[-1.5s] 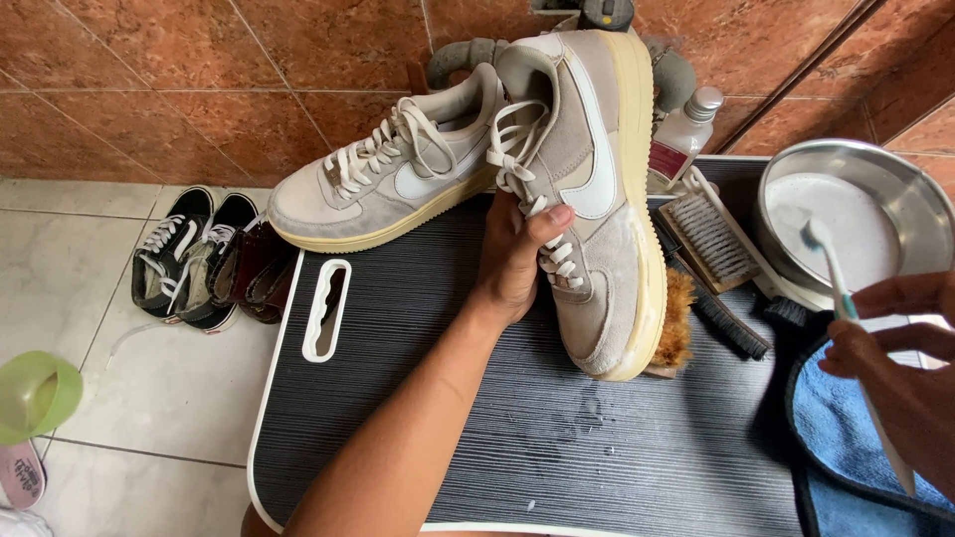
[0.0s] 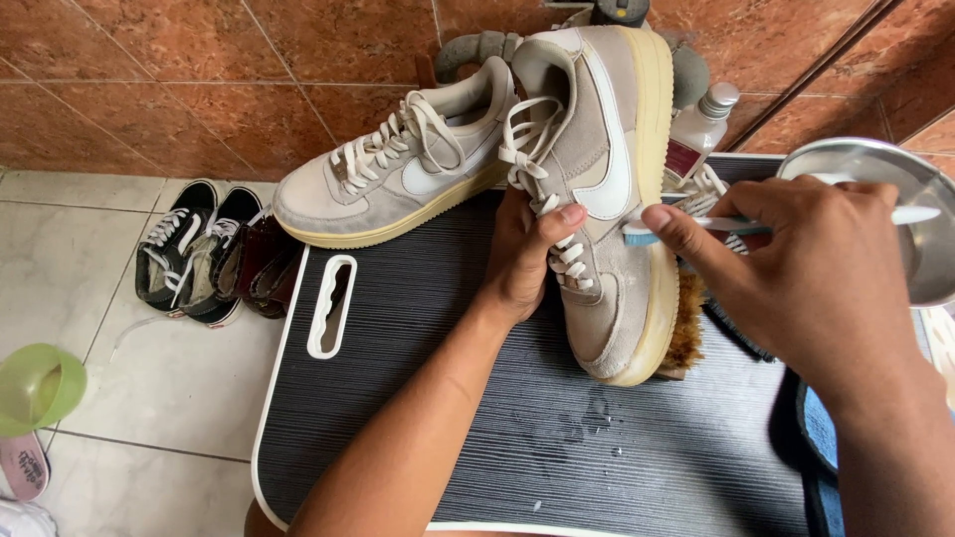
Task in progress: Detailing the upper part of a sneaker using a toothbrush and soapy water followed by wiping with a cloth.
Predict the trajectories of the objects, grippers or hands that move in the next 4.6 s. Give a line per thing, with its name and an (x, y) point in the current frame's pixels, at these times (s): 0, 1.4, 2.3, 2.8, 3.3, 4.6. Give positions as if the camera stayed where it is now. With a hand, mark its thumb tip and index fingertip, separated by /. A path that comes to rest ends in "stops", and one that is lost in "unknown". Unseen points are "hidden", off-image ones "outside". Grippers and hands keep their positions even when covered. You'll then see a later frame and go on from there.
white and teal toothbrush: (776, 224) (750, 234) (762, 241) (752, 292) (764, 243) (757, 275)
right hand: (652, 217)/(714, 249) (631, 223)/(700, 272) (651, 228)/(712, 274) (628, 315)/(681, 344) (643, 262)/(741, 234) (626, 331)/(741, 291)

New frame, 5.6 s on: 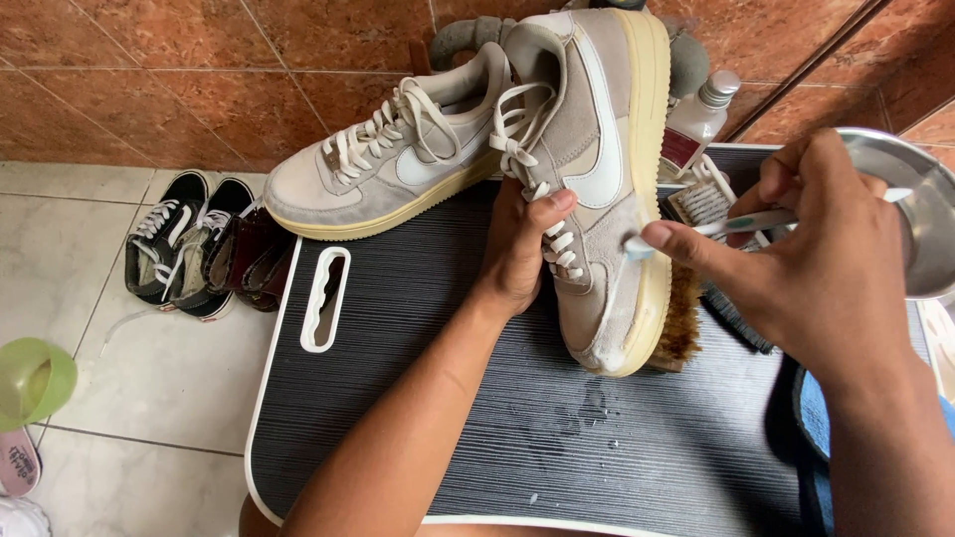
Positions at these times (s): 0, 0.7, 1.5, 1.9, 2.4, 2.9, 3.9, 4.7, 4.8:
white and teal toothbrush: (770, 219) (773, 200) (751, 179) (735, 182) (730, 188) (748, 199) (730, 334) (756, 295) (757, 287)
left hand: (565, 196)/(559, 144) (566, 198)/(559, 143) (563, 197)/(557, 141) (548, 200)/(565, 163) (548, 199)/(555, 154) (549, 201)/(556, 157) (567, 196)/(555, 141) stops
right hand: (654, 239)/(782, 202) (642, 206)/(766, 190) (634, 193)/(755, 164) (614, 214)/(720, 174) (626, 178)/(728, 175) (630, 212)/(739, 197) (602, 369)/(694, 363) (632, 326)/(741, 312) (633, 312)/(740, 297)

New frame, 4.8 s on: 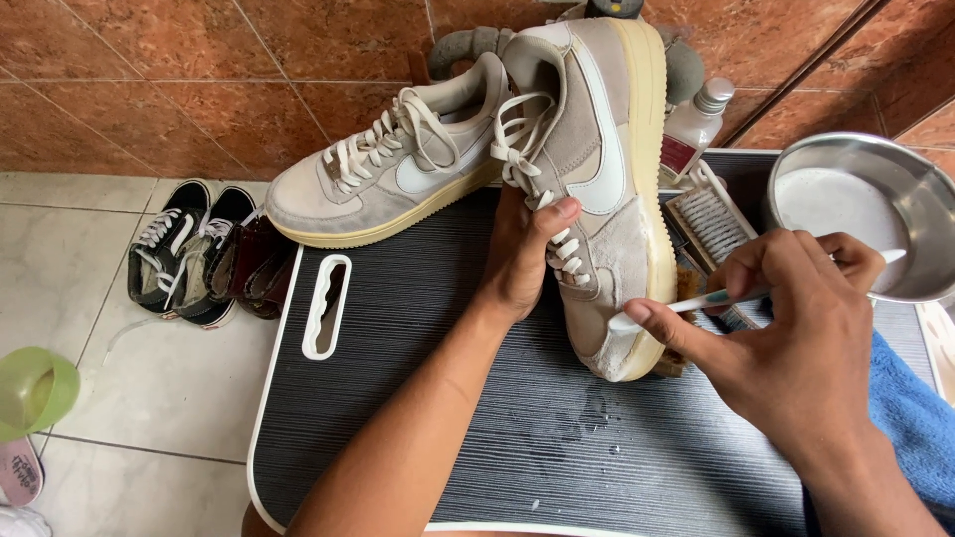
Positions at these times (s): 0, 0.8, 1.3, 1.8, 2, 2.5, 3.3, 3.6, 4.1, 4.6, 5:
white and teal toothbrush: (754, 291) (749, 224) (920, 232) (922, 256) (911, 298) (851, 345) (722, 228) (728, 237) (739, 218) (748, 237) (761, 229)
right hand: (632, 317)/(737, 302) (621, 240)/(725, 224) (875, 199)/(904, 208) (899, 255)/(879, 221) (869, 300)/(905, 247) (822, 319)/(866, 301) (691, 228)/(696, 259) (632, 255)/(681, 255) (619, 252)/(689, 232) (644, 264)/(718, 245) (655, 242)/(742, 232)

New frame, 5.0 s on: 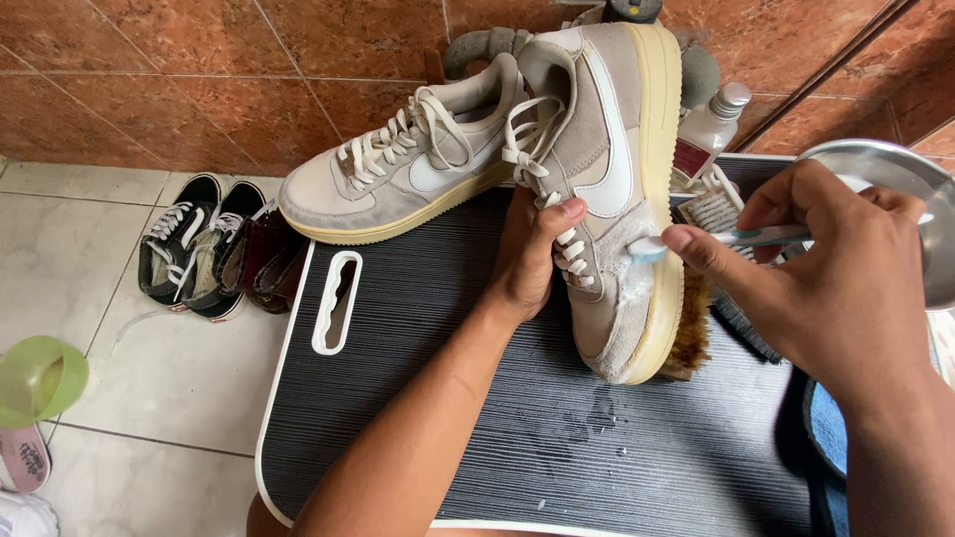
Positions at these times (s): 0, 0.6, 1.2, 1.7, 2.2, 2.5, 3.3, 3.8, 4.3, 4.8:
white and teal toothbrush: (776, 234) (783, 265) (776, 290) (792, 235) (776, 226) (782, 219) (779, 304) (763, 349) (760, 350) (777, 369)
left hand: (575, 205)/(569, 151) (576, 205)/(571, 152) (577, 204)/(571, 151) (596, 212)/(564, 136) (602, 213)/(604, 185) (603, 215)/(611, 189) (592, 210)/(602, 180) (594, 211)/(602, 179) (593, 209)/(596, 168) (590, 205)/(594, 177)
right hand: (668, 245)/(756, 237) (656, 303)/(764, 274) (658, 337)/(739, 287) (690, 245)/(776, 235) (671, 245)/(754, 226) (676, 233)/(773, 219) (674, 344)/(758, 319) (662, 378)/(756, 368) (652, 388)/(740, 366) (670, 376)/(769, 383)

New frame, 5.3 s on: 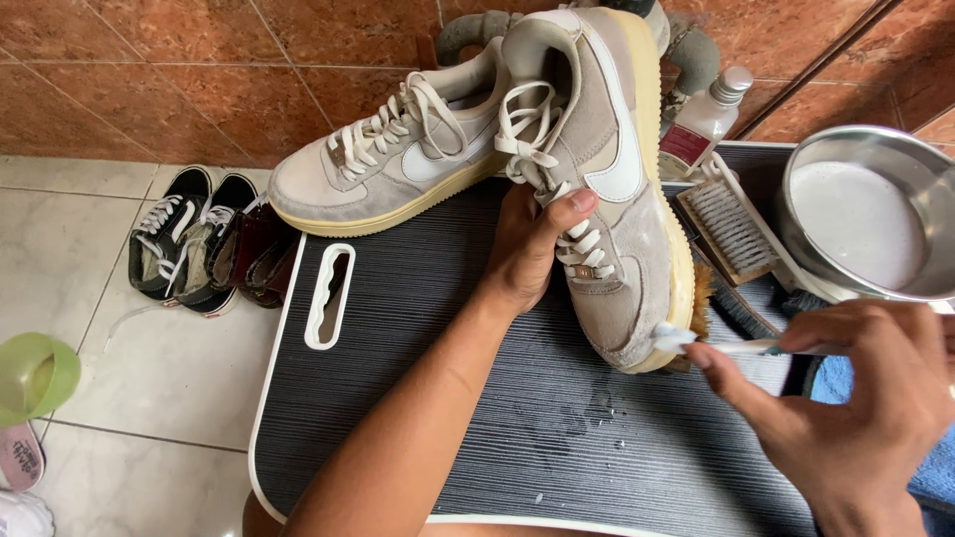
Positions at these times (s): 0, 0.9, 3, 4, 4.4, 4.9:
grey Nike sneaker: (604, 186) (609, 189) (595, 193) (588, 194) (587, 192) (577, 186)
white and teal toothbrush: (794, 346) (787, 301) (738, 414) stops
blue microfiber cloth: (913, 455) (913, 455) (923, 446) (640, 337) (629, 384) (655, 411)
left hand: (588, 196)/(592, 179) (584, 204)/(588, 153) (567, 194)/(577, 146) (559, 197)/(581, 152) (550, 198)/(572, 145) (547, 189)/(570, 155)
right hand: (696, 343)/(792, 344) (664, 331)/(755, 320) (900, 463)/(916, 415) (605, 314)/(623, 241) (586, 375)/(601, 313) (578, 413)/(559, 376)

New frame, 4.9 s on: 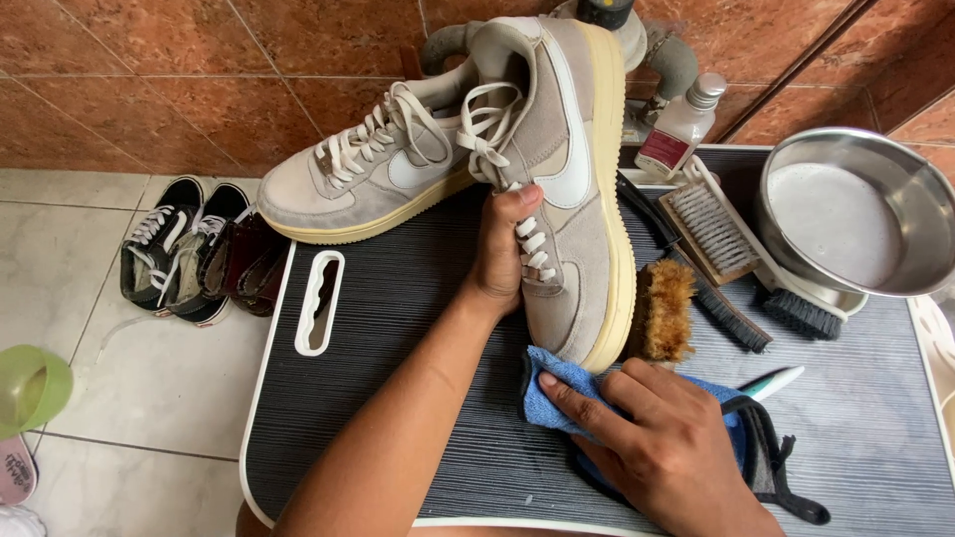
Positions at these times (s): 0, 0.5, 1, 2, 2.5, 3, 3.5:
white and teal toothbrush: (739, 397) (739, 397) (739, 397) (739, 397) (739, 397) (739, 397) (695, 421)
blue microfiber cloth: (634, 410) (604, 330) (617, 389) (631, 381) (696, 402) (829, 411) (829, 411)
left hand: (531, 194)/(554, 160) (541, 197)/(552, 147) (545, 199)/(559, 148) (531, 205)/(556, 157) (528, 195)/(556, 163) (533, 196)/(555, 188) (539, 194)/(550, 141)
right hand: (565, 415)/(545, 378) (581, 310)/(589, 229) (584, 387)/(568, 340) (597, 361)/(599, 283) (659, 405)/(627, 308) (800, 383)/(808, 314) (688, 451)/(671, 419)

